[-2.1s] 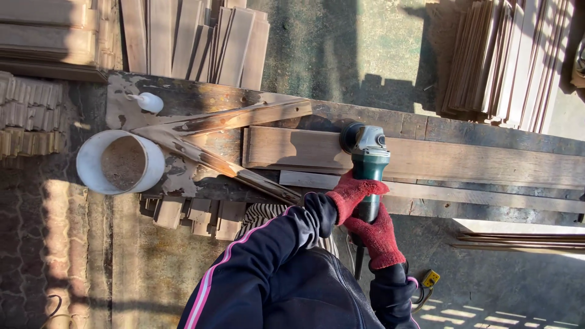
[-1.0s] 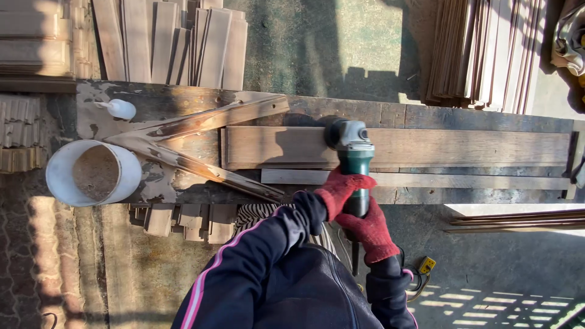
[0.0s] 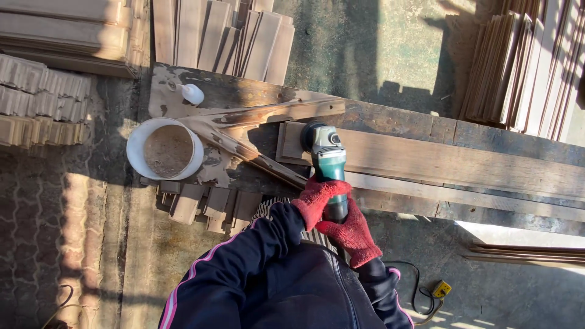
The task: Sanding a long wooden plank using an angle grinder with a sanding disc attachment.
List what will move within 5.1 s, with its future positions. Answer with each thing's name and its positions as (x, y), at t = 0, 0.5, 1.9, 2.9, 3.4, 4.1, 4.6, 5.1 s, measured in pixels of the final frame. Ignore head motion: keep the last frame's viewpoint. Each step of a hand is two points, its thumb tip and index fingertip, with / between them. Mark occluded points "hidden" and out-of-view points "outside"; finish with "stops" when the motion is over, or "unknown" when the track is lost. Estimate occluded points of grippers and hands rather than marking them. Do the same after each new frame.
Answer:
teal angle grinder with sanding disc: (329, 164) (352, 170) (437, 177) (350, 172) (437, 188) (321, 172) (354, 170) (464, 187)
left hand: (348, 188)/(344, 184) (374, 199)/(364, 186) (457, 200)/(440, 187) (384, 187)/(366, 179) (457, 211)/(439, 198) (344, 189)/(339, 185) (380, 186)/(365, 178) (482, 207)/(461, 194)
right hand: (312, 225)/(332, 207) (324, 227)/(345, 214) (407, 230)/(420, 224) (348, 232)/(360, 205) (405, 237)/(419, 232) (317, 234)/(334, 207) (342, 226)/(356, 204) (433, 235)/(445, 228)

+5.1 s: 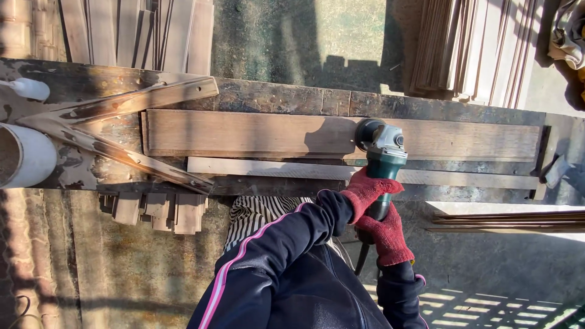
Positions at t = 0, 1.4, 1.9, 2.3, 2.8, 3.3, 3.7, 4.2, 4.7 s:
teal angle grinder with sanding disc: (383, 165) (297, 169) (287, 168) (354, 175) (271, 173) (325, 166) (379, 170) (264, 155) (342, 151)
left hand: (399, 187)/(385, 174) (326, 186)/(312, 177) (318, 186)/(308, 176) (369, 196)/(357, 184) (306, 181)/(290, 176) (346, 187)/(334, 174) (399, 192)/(384, 179) (293, 168)/(283, 162) (361, 170)/(350, 158)
right hand: (350, 221)/(367, 213) (287, 233)/(307, 208) (284, 231)/(304, 201) (321, 231)/(341, 220) (271, 236)/(293, 197) (305, 226)/(325, 207) (347, 223)/(364, 215) (266, 219)/(284, 190) (318, 212)/(335, 198)

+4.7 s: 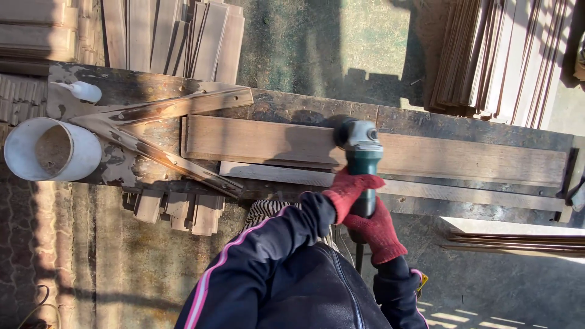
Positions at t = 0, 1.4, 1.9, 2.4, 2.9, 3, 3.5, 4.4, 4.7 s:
teal angle grinder with sanding disc: (362, 162) (236, 160) (352, 168) (343, 183) (243, 176) (229, 174) (330, 187) (245, 159) (339, 170)
left hand: (381, 181)/(368, 169) (259, 171)/(259, 169) (370, 188)/(360, 178) (361, 203)/(352, 190) (264, 186)/(259, 181) (248, 188)/(251, 183) (339, 212)/(333, 197) (268, 172)/(272, 174) (357, 188)/(347, 176)
right hand: (334, 220)/(352, 207) (231, 221)/(257, 189) (326, 228)/(344, 216) (319, 239)/(337, 227) (240, 238)/(263, 204) (236, 235)/(256, 198) (303, 239)/(322, 229) (252, 220)/(272, 191) (314, 226)/(332, 215)

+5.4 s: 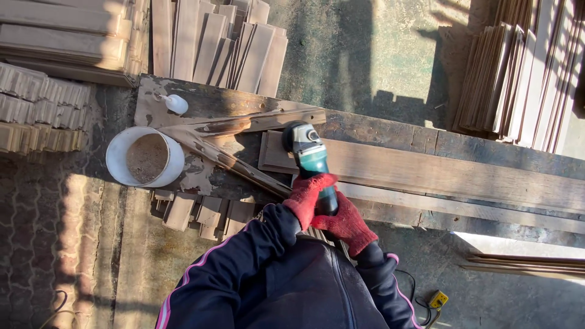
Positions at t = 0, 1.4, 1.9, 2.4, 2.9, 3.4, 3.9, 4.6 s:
teal angle grinder with sanding disc: (312, 164) (402, 166) (304, 161) (388, 166) (446, 190) (363, 181) (301, 167) (443, 181)
left hand: (336, 178)/(329, 174) (427, 185)/(407, 174) (332, 170)/(326, 168) (413, 179)/(392, 171) (472, 214)/(456, 202) (393, 195)/(377, 189) (326, 178)/(326, 178) (468, 200)/(452, 189)
right hand: (303, 223)/(320, 203) (390, 227)/(399, 212) (314, 221)/(320, 191) (384, 226)/(390, 205) (429, 246)/(431, 229) (362, 244)/(369, 217) (315, 228)/(323, 198) (430, 234)/(431, 220)

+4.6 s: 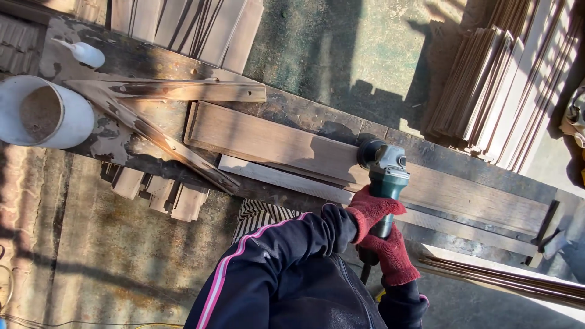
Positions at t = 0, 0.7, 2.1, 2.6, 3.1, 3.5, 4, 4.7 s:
teal angle grinder with sanding disc: (385, 186) (250, 136) (315, 158) (354, 174) (249, 153) (241, 146) (386, 214) outside
long wide wooden plank: (366, 170) (366, 170) (366, 170) (366, 170) (366, 170) (366, 170) (366, 170) (387, 135)
left hand: (397, 210)/(390, 196) (268, 151)/(267, 146) (335, 177)/(326, 169) (373, 199)/(360, 184) (275, 167)/(270, 162) (260, 166)/(265, 167) (388, 248)/(383, 222) (379, 156)/(391, 105)
right hand: (362, 238)/(369, 224) (242, 205)/(258, 180) (296, 220)/(311, 199) (327, 234)/(340, 218) (245, 221)/(261, 192) (240, 216)/(257, 185) (347, 250)/(359, 237) outside

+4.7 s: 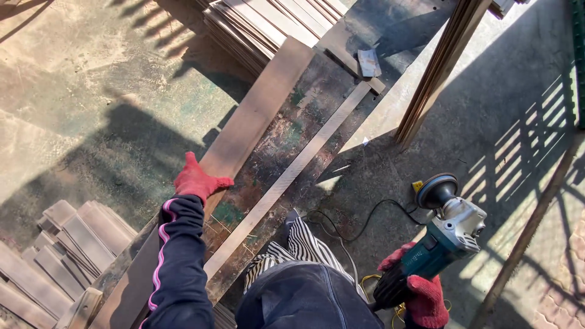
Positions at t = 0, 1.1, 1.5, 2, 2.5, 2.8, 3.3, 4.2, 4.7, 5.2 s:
teal angle grinder with sanding disc: (437, 243) (417, 217) (406, 193) (394, 183) (390, 183) (373, 179) (301, 210) (200, 284) (218, 265) (193, 296)
long wide wooden plank: (203, 183) (196, 221) (193, 237) (216, 221) (216, 220) (231, 211) (225, 218) stops
right hand: (411, 283)/(407, 247) (400, 255)/(389, 222) (394, 235)/(380, 207) (387, 223)/(373, 196) (383, 222)/(369, 194) (374, 222)/(358, 198) (311, 250)/(298, 224) outside/(240, 307) (258, 310)/(257, 283) outside/(231, 318)

